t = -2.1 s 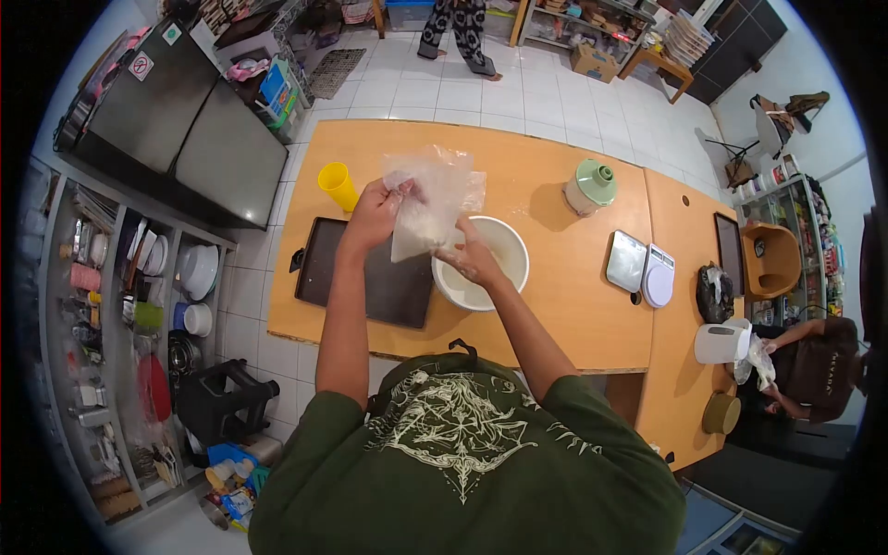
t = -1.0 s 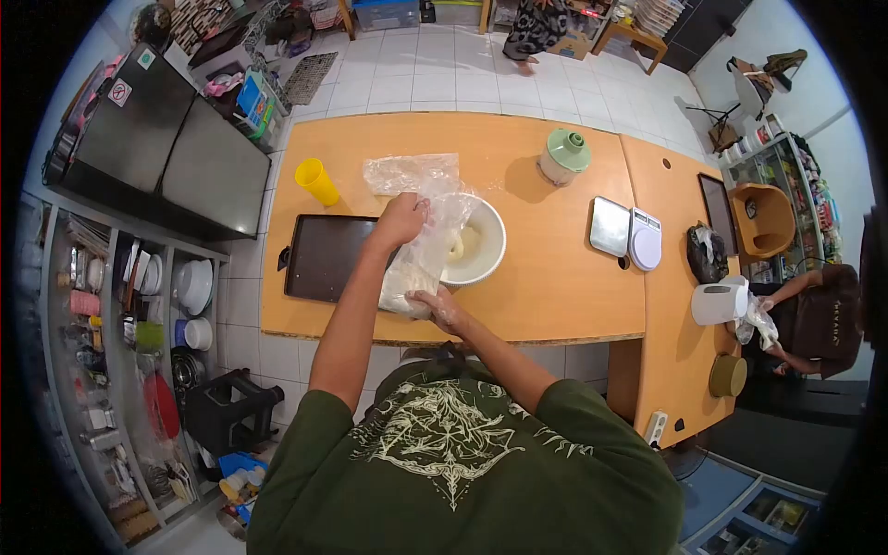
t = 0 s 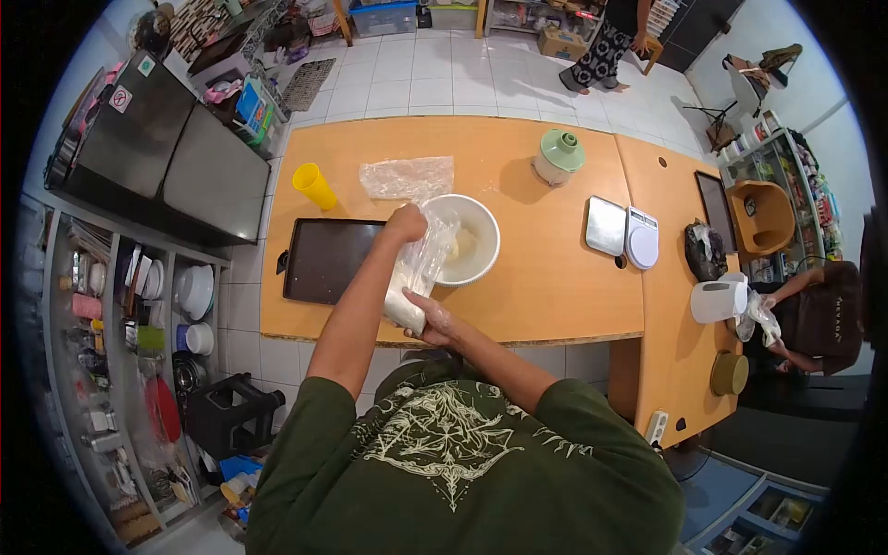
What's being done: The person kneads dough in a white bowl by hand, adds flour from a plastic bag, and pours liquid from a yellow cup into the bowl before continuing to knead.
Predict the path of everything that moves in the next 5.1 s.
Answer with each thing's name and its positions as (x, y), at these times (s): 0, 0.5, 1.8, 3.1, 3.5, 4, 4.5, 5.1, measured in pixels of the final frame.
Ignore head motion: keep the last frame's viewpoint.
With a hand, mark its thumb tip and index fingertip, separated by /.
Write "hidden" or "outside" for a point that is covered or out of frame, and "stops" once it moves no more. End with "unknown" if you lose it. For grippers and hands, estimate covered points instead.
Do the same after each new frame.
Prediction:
right hand: (408, 285)/(393, 293) (409, 283)/(392, 293) (424, 273)/(400, 284) (429, 266)/(405, 272) stops

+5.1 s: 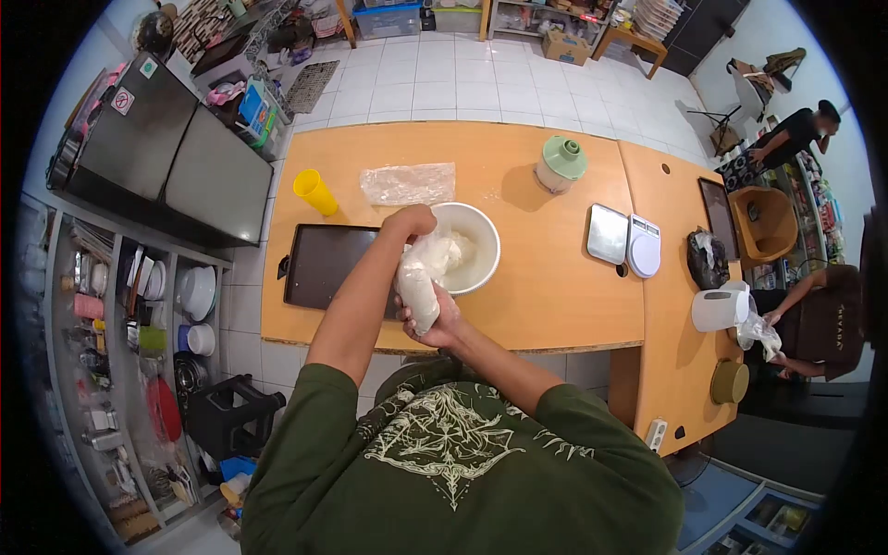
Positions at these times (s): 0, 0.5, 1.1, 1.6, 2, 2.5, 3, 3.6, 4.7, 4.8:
clear plastic bag of flour: (422, 276) (420, 275) (418, 279) (423, 277) (424, 275) (422, 278) (426, 280) (424, 260) (380, 177) (377, 181)
left hand: (424, 223)/(423, 230) (425, 222)/(425, 228) (422, 221)/(420, 231) (427, 222)/(423, 232) (424, 222)/(425, 229) (426, 221)/(423, 230) (422, 227)/(428, 234) (402, 234)/(419, 222) (357, 150)/(368, 144) (357, 154)/(367, 148)
right hand: (424, 272)/(400, 280) (421, 272)/(399, 284) (415, 277)/(395, 287) (427, 273)/(404, 284) (427, 271)/(405, 278) (425, 272)/(403, 286) (424, 303)/(423, 309) (423, 300)/(431, 284) (398, 144)/(405, 148) (392, 145)/(400, 149)

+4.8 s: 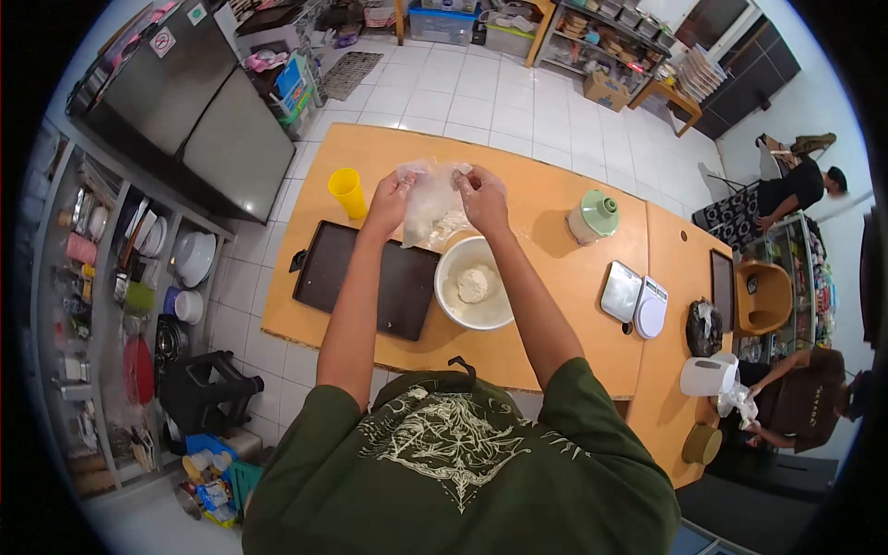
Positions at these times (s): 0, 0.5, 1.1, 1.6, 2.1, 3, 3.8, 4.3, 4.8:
clear plastic bag of flour: (430, 205) (420, 209) (404, 219) stops
yellow plastic cup: (348, 193) (348, 193) (348, 193) (348, 193) (348, 189) (342, 164) (446, 208) (456, 261) (448, 271)
left hand: (415, 172)/(425, 167) (397, 199)/(399, 193) (370, 199)/(366, 197) (343, 207)/(313, 199) (356, 203)/(330, 186) (358, 172)/(333, 156) (459, 228)/(444, 192) (458, 279)/(451, 238) (455, 289)/(454, 248)
right hand: (456, 173)/(461, 178) (433, 191)/(440, 189) (380, 192)/(389, 163) (352, 204)/(363, 166) (352, 205)/(362, 172) (358, 169)/(357, 150) (471, 214)/(465, 197) (486, 252)/(475, 250) (484, 256)/(473, 258)

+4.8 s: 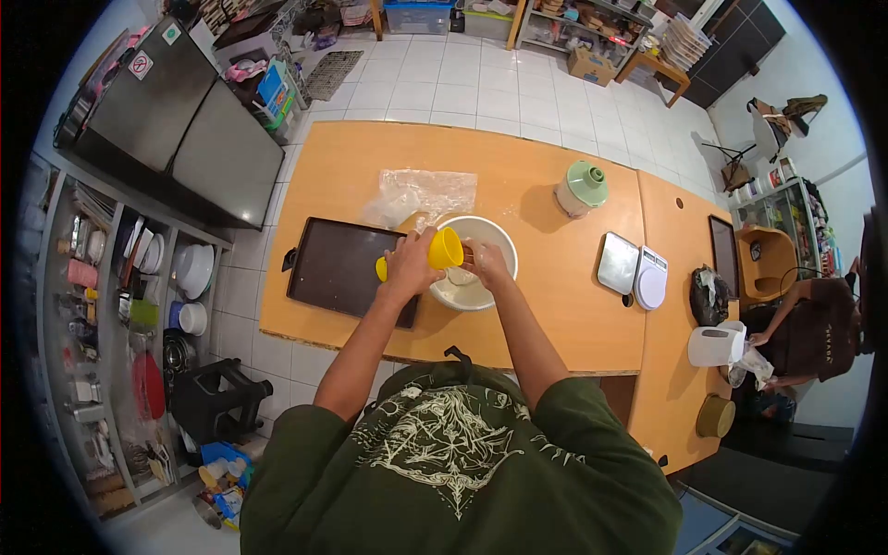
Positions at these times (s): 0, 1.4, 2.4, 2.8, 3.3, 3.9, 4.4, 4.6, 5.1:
yellow plastic cup: (431, 253) (431, 249) (431, 241) (406, 229) (385, 220) (353, 192) (342, 189) stops
left hand: (439, 271)/(434, 229) (437, 267)/(435, 225) (432, 259)/(426, 216) (413, 243)/(402, 214) (397, 231)/(377, 203) (365, 196)/(342, 176) (353, 190)/(331, 175) (351, 190)/(329, 177) (346, 196)/(325, 187)
right hand: (467, 235)/(457, 239) (469, 242)/(465, 246) (468, 241)/(468, 243) (462, 241)/(467, 240) (408, 210)/(411, 203) (364, 176)/(368, 171) (350, 175)/(352, 169) stops

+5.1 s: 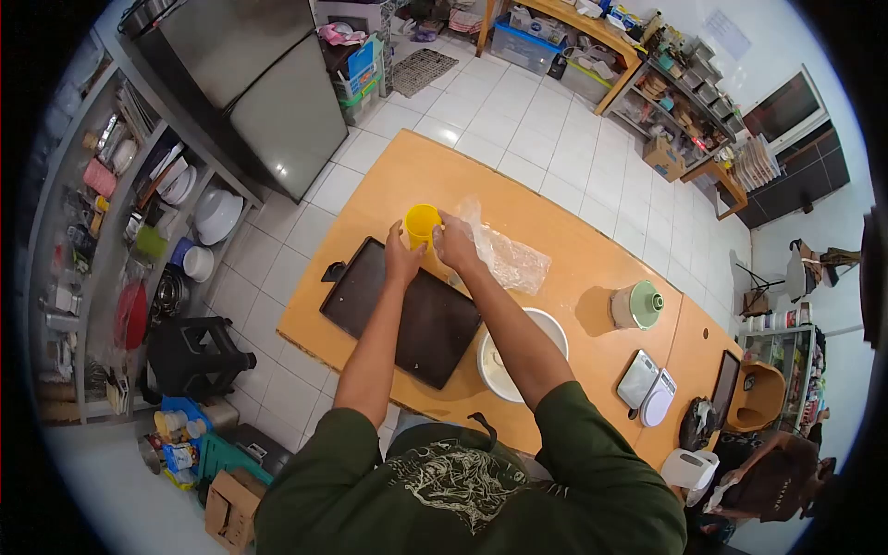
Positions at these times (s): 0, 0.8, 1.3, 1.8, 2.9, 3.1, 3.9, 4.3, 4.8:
lump of pale dough: (495, 357) (495, 357) (509, 346) (505, 340) (497, 358) (497, 352) (510, 339) (512, 346) (508, 354)
left hand: (424, 240)/(405, 219) (501, 295)/(498, 284) (503, 323)/(497, 314) (502, 321)/(497, 317) (504, 323)/(498, 320) (503, 323)/(498, 320) (515, 314)/(506, 313) (518, 309)/(506, 311) (520, 309)/(506, 311)
right hand: (437, 223)/(440, 210) (517, 299)/(522, 285) (507, 349)/(529, 329) (506, 348)/(522, 325) (497, 368)/(499, 351) (496, 357)/(503, 343) (506, 338)/(510, 321) (501, 354)/(506, 335) (506, 347)/(511, 339)

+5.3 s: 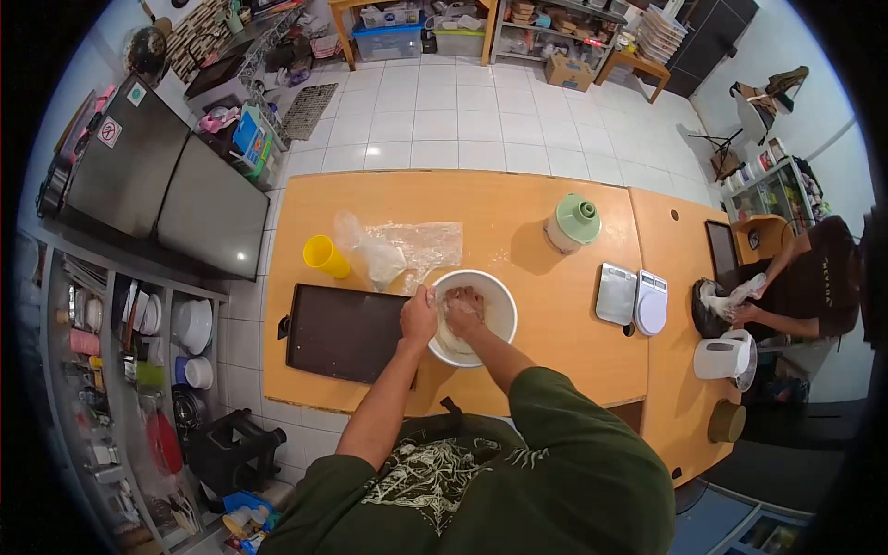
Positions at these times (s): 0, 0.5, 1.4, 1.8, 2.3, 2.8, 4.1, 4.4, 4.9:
lump of pale dough: (458, 308) (450, 342) (454, 330) (459, 342) (469, 337) (459, 325) (450, 331) stops
right hand: (448, 302)/(453, 292) (466, 352)/(464, 340) (436, 321)/(438, 323) (451, 338)/(445, 324) (464, 342)/(464, 338) (448, 301)/(443, 305) (440, 312)/(446, 309) (452, 310)/(460, 302) (442, 341)/(450, 323)

